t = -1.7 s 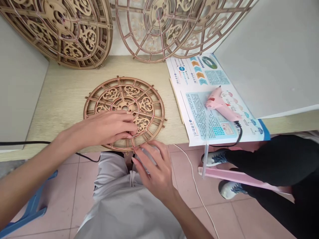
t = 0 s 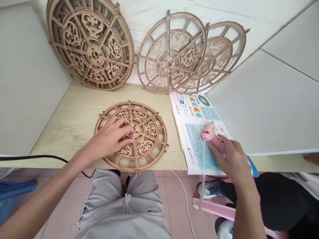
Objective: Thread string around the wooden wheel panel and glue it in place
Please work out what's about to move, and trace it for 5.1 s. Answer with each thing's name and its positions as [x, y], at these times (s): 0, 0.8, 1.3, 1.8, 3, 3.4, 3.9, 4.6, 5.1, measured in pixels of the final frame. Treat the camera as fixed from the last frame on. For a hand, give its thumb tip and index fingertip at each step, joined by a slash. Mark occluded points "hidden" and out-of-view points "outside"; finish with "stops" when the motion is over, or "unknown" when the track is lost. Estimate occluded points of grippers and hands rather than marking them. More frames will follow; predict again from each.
right hand: [211, 145]/[215, 135] [157, 151]/[154, 147] [135, 145]/[133, 147] [135, 145]/[132, 147] [140, 153]/[134, 147] [135, 161]/[131, 150] [135, 160]/[130, 150] [162, 154]/[154, 146] [215, 150]/[218, 138]

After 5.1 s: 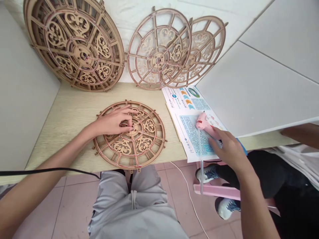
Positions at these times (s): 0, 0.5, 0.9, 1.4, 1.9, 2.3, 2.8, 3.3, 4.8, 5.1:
pink hot glue gun: [207, 127] [226, 126] [180, 140] [158, 135] [154, 134] [154, 134] [154, 134] [153, 135] hidden [196, 125]
right hand: [209, 137]/[210, 126] [214, 133]/[214, 131] [173, 150]/[171, 145] [158, 140]/[156, 148] [154, 140]/[154, 145] [154, 142]/[155, 147] stops

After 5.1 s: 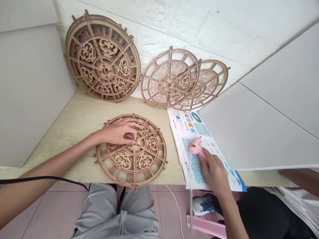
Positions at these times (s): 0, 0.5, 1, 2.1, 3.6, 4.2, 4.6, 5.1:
thin wooden stick: [175, 144] [175, 144] [174, 139] [172, 138] [152, 134] [154, 129] [155, 129] [159, 143]
right hand: [200, 157]/[200, 149] [208, 142]/[205, 139] [177, 146]/[180, 152] [170, 142]/[166, 145] [136, 144]/[134, 145] [138, 141]/[137, 145] [138, 142]/[138, 148] [138, 145]/[140, 152]

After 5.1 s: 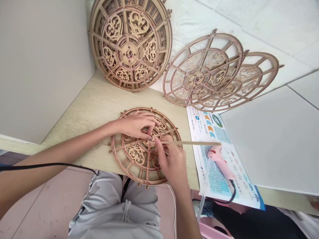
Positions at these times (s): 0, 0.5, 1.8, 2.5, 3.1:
thin wooden stick: [186, 143] [200, 159] [193, 147] [186, 141] [186, 141]
right hand: [156, 140]/[157, 148] [165, 148]/[159, 152] [189, 143]/[196, 155] [149, 158]/[149, 146] [151, 156]/[149, 145]

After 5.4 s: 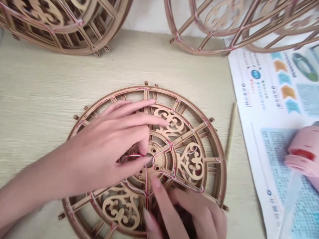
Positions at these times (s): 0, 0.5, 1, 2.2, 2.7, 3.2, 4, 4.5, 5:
left hand: [148, 153]/[133, 158] [147, 159]/[136, 157] [144, 162]/[134, 157] [144, 166]/[142, 153] [141, 161]/[141, 152] [140, 162]/[141, 153] [145, 167]/[143, 153] [144, 173]/[142, 163] [145, 169]/[138, 158]
right hand: [152, 201]/[152, 176] [152, 212]/[150, 188] [155, 225]/[148, 206] [146, 219]/[138, 198] [142, 223]/[141, 199] [143, 227]/[142, 205] [140, 231]/[138, 206] [141, 223]/[135, 199] [141, 224]/[135, 201]

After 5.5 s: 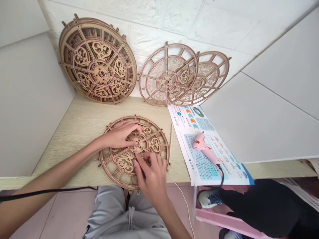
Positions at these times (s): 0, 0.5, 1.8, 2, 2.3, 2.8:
left hand: [137, 144]/[139, 137] [136, 142]/[138, 138] [132, 118]/[128, 115] [130, 120]/[121, 120] [126, 119]/[119, 120] [122, 116]/[118, 119]
right hand: [137, 162]/[135, 152] [138, 162]/[135, 152] [151, 160]/[147, 152] [166, 144]/[167, 139] [164, 138]/[164, 142] [163, 137]/[163, 136]

